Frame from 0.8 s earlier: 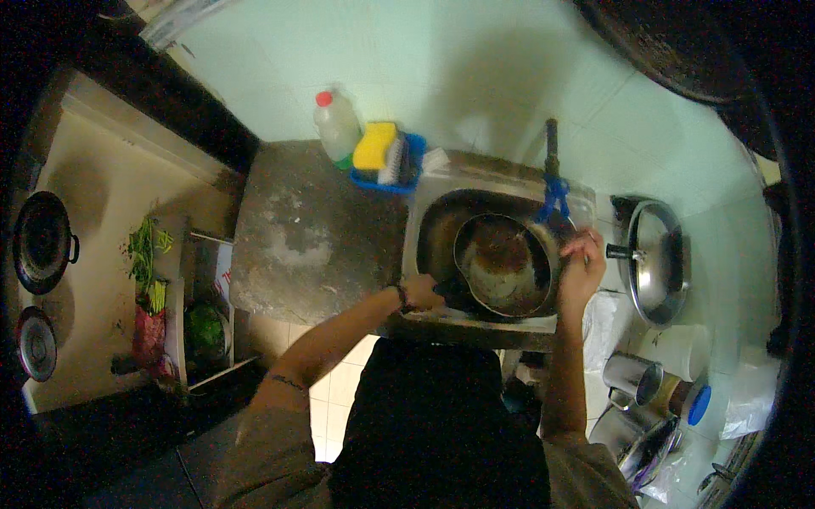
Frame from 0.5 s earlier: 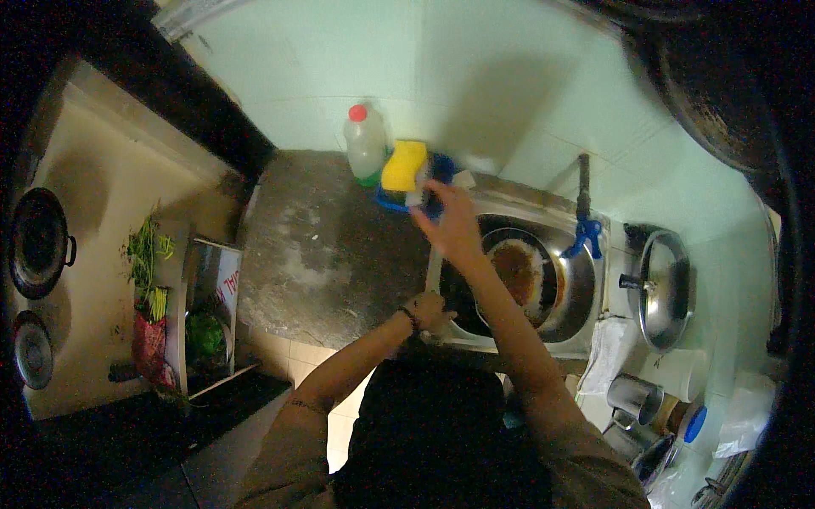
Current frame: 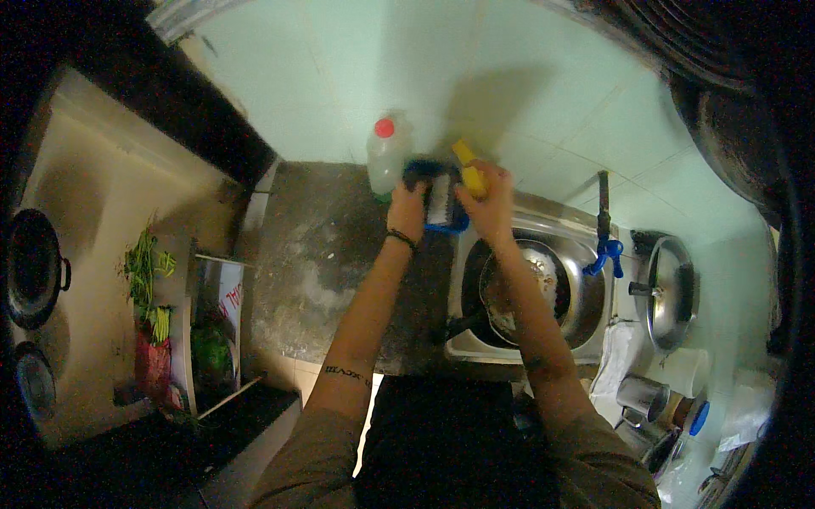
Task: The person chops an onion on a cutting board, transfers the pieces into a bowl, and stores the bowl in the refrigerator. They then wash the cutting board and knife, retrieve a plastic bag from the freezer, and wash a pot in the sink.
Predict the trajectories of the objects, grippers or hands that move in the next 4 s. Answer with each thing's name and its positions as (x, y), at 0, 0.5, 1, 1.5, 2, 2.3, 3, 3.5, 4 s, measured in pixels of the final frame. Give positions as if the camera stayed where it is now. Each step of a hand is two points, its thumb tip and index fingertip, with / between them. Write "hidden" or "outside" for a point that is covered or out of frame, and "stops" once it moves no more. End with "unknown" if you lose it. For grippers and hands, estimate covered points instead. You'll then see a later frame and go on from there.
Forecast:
frying pan with black handle: (522, 288) (522, 288) (522, 288) (523, 287) (546, 291) (525, 265) (532, 289) stops
yellow sponge: (469, 169) (408, 191) stops
dark steel wool scrubber: (414, 176) (506, 238) (576, 296) (578, 273) (597, 300) (589, 299) (534, 272) (514, 275) (524, 266)
left hand: (418, 199)/(418, 183) (481, 289)/(481, 271) (632, 260)/(634, 247) (486, 345)/(473, 335) (523, 367)/(510, 364) (517, 365)/(508, 358) (522, 334)/(518, 346) stops
right hand: (460, 190)/(474, 166) (480, 261)/(476, 248) (590, 291)/(579, 286) (571, 277)/(574, 263) (592, 299)/(592, 290) (584, 300)/(584, 292) (522, 282)/(533, 272) (512, 273)/(517, 263) (518, 275)/(522, 265)

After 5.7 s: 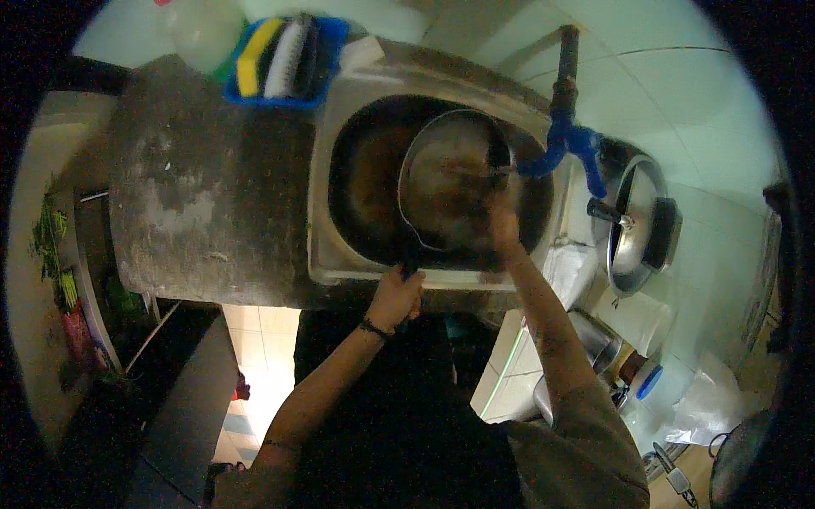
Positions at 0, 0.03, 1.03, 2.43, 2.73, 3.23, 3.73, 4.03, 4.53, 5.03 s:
frying pan with black handle: (455, 181) (454, 177) (450, 186) (472, 186) (454, 179) (455, 180) (451, 181) stops
dark steel wool scrubber: (493, 186) (492, 183) (436, 212) (480, 174) (431, 170) (473, 155) (477, 156) (456, 148) (451, 150) (470, 184)
left hand: (420, 272)/(409, 274) (420, 270)/(411, 273) (414, 270)/(409, 280) (425, 284)/(414, 297) (419, 261)/(410, 278) (429, 263)/(421, 275) (434, 268)/(426, 277) (429, 264)/(422, 279) (427, 267)/(420, 278) (422, 265)/(415, 277)
right hand: (470, 211)/(462, 203) (471, 211)/(466, 201) (418, 208)/(427, 188) (480, 176)/(495, 166) (436, 180)/(442, 167) (458, 161)/(473, 151) (449, 155)/(465, 145) (437, 159)/(446, 145) (435, 157)/(442, 145) (463, 186)/(469, 168)

